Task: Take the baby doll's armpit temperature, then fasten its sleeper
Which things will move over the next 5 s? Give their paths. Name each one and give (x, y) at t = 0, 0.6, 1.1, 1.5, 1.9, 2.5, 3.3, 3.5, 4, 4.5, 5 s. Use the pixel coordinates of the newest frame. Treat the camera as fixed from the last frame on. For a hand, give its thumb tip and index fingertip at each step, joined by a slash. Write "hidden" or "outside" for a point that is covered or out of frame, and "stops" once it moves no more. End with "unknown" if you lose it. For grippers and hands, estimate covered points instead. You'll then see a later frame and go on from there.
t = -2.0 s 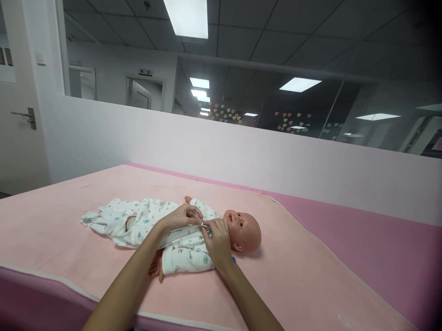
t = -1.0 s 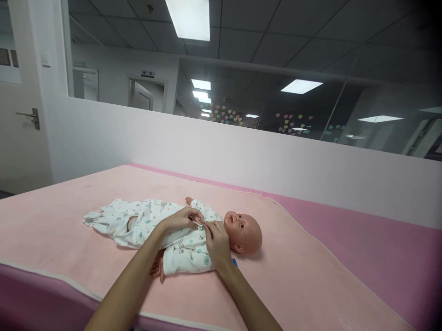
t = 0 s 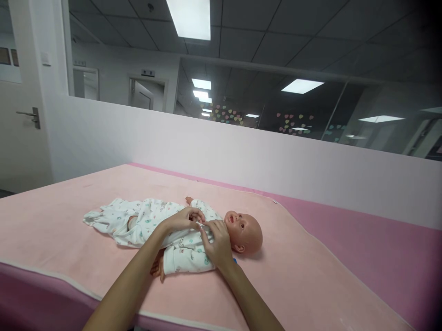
left hand: (203, 229)/(206, 224) (203, 223)/(206, 214) (201, 221)/(205, 208) (183, 231)/(187, 226) (182, 224)/(182, 225) (181, 223)/(185, 225) (181, 224)/(184, 225) (181, 223)/(183, 226) (181, 220)/(185, 222) stops
right hand: (204, 228)/(201, 226) (202, 228)/(202, 225) (204, 228)/(201, 227) (204, 228)/(201, 227) (196, 225)/(192, 218) (183, 226)/(177, 220) (184, 228)/(177, 227) (185, 229)/(176, 226) (184, 225)/(177, 224) (183, 224)/(177, 223) (182, 228)/(177, 227)

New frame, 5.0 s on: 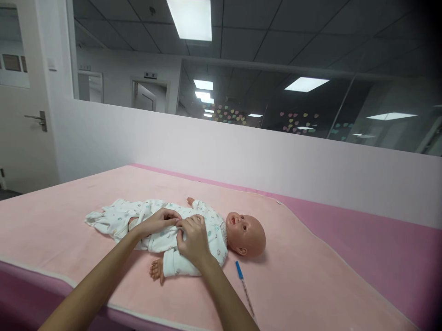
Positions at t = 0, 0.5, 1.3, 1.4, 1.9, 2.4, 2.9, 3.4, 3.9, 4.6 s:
glass thermometer with blue cap: (244, 288) (244, 288) (244, 288) (244, 288) (244, 288) (244, 288) (244, 288) (236, 277) (209, 203) (209, 201)
right hand: (182, 229)/(178, 229) (184, 224)/(180, 225) (186, 225)/(180, 223) (186, 224)/(180, 223) (187, 225)/(180, 226) (194, 218)/(189, 216) (246, 274)/(251, 274) (248, 281)/(242, 271) (220, 203)/(213, 201) (220, 206)/(223, 208)

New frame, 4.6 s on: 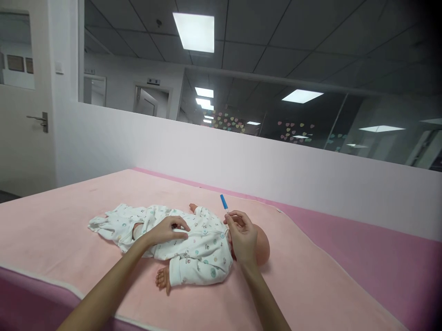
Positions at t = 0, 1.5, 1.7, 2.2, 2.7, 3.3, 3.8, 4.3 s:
glass thermometer with blue cap: (229, 213) hidden hidden (242, 227) (219, 248) (237, 215) (264, 228) hidden
right hand: (228, 215)/(229, 216) (218, 225)/(231, 238) (225, 225)/(237, 238) (246, 206)/(255, 227) (198, 230)/(207, 246) (230, 198)/(233, 218) (230, 210)/(241, 223) (249, 218)/(246, 241)

